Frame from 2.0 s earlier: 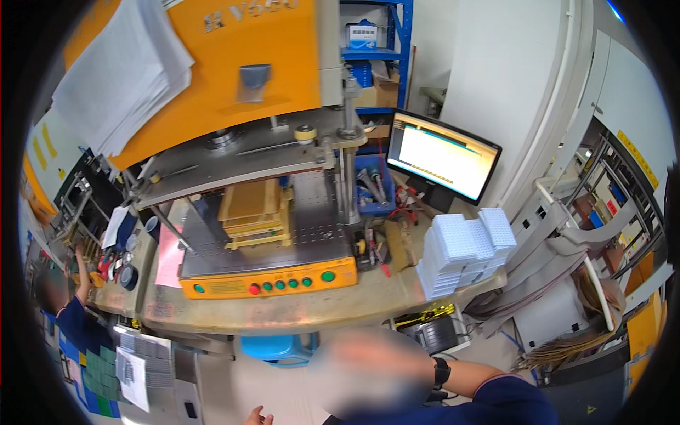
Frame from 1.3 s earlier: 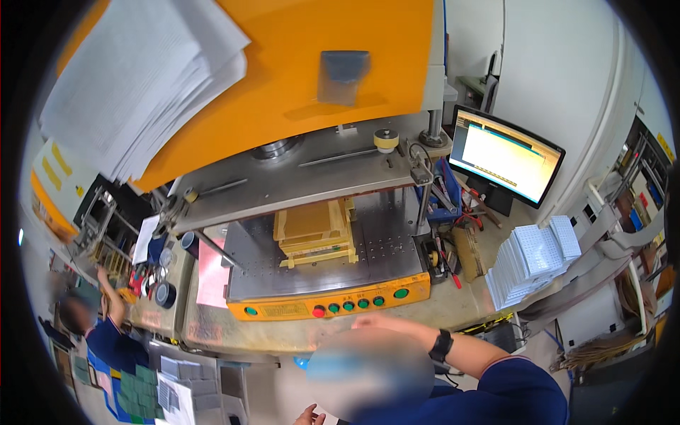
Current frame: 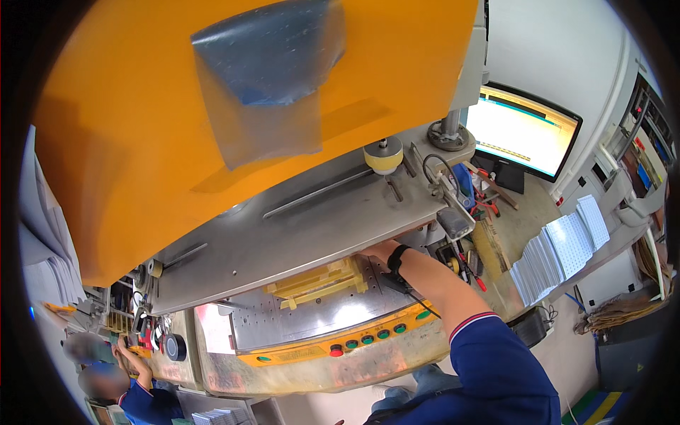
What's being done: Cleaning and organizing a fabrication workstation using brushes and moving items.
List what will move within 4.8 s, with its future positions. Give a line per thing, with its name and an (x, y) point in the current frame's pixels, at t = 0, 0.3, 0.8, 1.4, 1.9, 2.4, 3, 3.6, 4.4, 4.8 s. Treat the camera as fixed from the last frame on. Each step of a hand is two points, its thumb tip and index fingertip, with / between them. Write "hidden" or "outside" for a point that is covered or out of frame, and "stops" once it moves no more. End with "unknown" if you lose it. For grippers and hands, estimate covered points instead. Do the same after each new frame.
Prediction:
yellow masking tape strip: (358, 275) (358, 275) (351, 279) (371, 379) (323, 391) (326, 380) (311, 406) (259, 420) outside (225, 414)
tan fixture plate with taped edges: (310, 276) (310, 276) (310, 276) (310, 276) (310, 276) (305, 276) (305, 274) (400, 282) (396, 278) (396, 278)
left hand: outside/(343, 424) outside/(345, 424) outside/(337, 414) (366, 374)/(362, 372) (321, 387)/(315, 385) (322, 376)/(315, 372) (311, 397)/(296, 385) (269, 401)/(270, 401) (258, 412)/(262, 413) (249, 402)/(253, 402)
right hand: (350, 243)/(347, 234) (356, 235)/(352, 229) (370, 272)/(368, 265) (376, 325)/(375, 320) (344, 241)/(344, 228) (338, 232)/(337, 223) (367, 241)/(364, 231) (451, 272)/(449, 275) (285, 272)/(277, 269) (286, 285)/(286, 279)

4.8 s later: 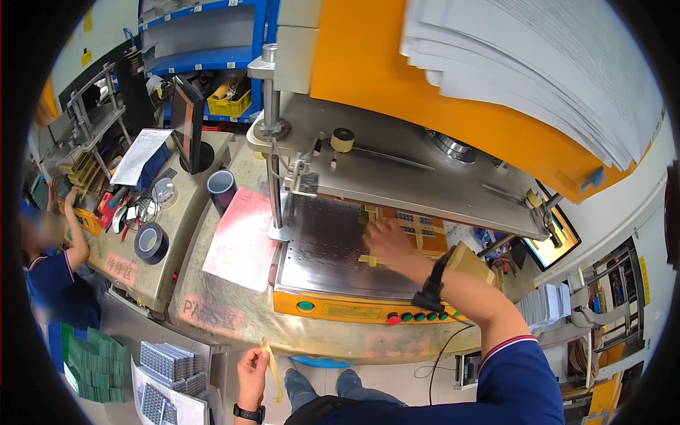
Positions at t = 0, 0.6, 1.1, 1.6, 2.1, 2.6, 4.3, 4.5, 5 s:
yellow masking tape strip: (273, 365) (250, 350) (248, 346) (249, 311) (256, 327) (210, 285) (235, 310) (235, 312) (250, 317)
yellow masking tape strip: (372, 234) (373, 238) (375, 237) (250, 266) (254, 295) (209, 291) (233, 318) (234, 322) (240, 314)
yellow masking tape strip: (369, 259) (369, 259) (369, 259) (369, 259) (369, 259) (369, 259) (400, 261) (403, 262) (415, 271)
left hand: (266, 353)/(269, 355) (245, 340)/(246, 342) (244, 333)/(246, 335) (246, 306)/(250, 308) (228, 290)/(249, 293) (210, 289)/(213, 287) (236, 318)/(237, 316) (236, 320)/(238, 318) (251, 326)/(251, 321)
right hand: (379, 241)/(378, 235) (379, 273)/(382, 263) (378, 259)/(383, 261) (261, 295)/(263, 299) (274, 326)/(275, 330) (372, 291)/(371, 290) (371, 262)/(372, 257) (374, 263)/(374, 255) (428, 283)/(427, 277)

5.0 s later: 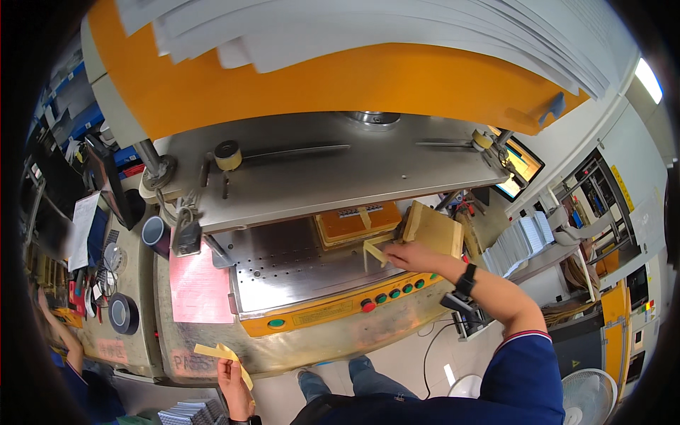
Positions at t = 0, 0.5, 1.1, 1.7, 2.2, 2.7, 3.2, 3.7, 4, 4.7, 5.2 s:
yellow masking tape strip: (231, 355) (291, 361) (339, 360) (336, 404) (313, 379) (318, 392) (330, 405) (328, 398) (330, 395) (323, 406) (322, 402)
yellow masking tape strip: (221, 355) (281, 358) (336, 343) hidden hidden hidden hidden hidden hidden hidden hidden
yellow masking tape strip: (373, 252) (442, 241) (403, 391) hidden hidden hidden hidden hidden hidden hidden hidden
left hand: (235, 363)/(233, 358) (287, 366)/(286, 361) (328, 345)/(328, 336) (337, 393)/(343, 386) (295, 391)/(298, 371) (306, 393)/(314, 376) (325, 401)/(337, 385) (307, 385)/(324, 375) (319, 391)/(330, 376) (315, 392)/(322, 377) (311, 395)/(315, 374)
right hand: (390, 260)/(387, 255) (448, 243)/(445, 240) (352, 339)/(352, 333) (346, 385)/(305, 368) (314, 381)/(304, 366) (319, 391)/(309, 387) (328, 389)/(320, 382) (329, 396)/(324, 391) (334, 395)/(328, 388) (333, 398)/(328, 395) (337, 402)/(328, 399)

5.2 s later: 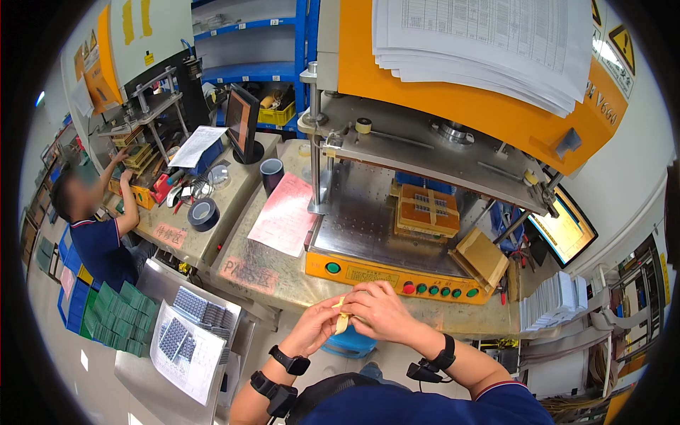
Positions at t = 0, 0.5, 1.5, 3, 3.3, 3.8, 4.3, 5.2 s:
yellow masking tape strip: (341, 317) (344, 303) (335, 316) (308, 406) (308, 413) (309, 387) hidden hidden
left hand: (336, 308)/(348, 297) (342, 309)/(346, 296) (334, 315)/(346, 313) (305, 406)/(293, 400) (307, 417)/(295, 416) outside outside (334, 364)/(329, 360)
right hand: (353, 318)/(349, 309) (353, 308)/(354, 297) (351, 318)/(346, 311) (311, 403)/(312, 398) (312, 415)/(309, 410) (310, 390)/(312, 388) (306, 341)/(305, 343) (424, 325)/(420, 321)

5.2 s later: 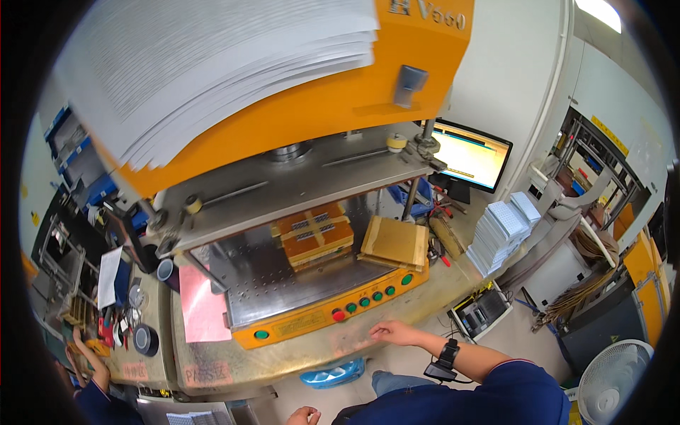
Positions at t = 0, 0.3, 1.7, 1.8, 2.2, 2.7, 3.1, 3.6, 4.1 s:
tan fixture plate with taped edges: (394, 242) (394, 242) outside outside hidden hidden hidden hidden hidden
left hand: (319, 414)/(315, 411) (330, 384)/(325, 380) (477, 422)/(486, 414) outside outside unknown
right hand: (375, 337)/(372, 334) (427, 266)/(428, 260) outside outside unknown

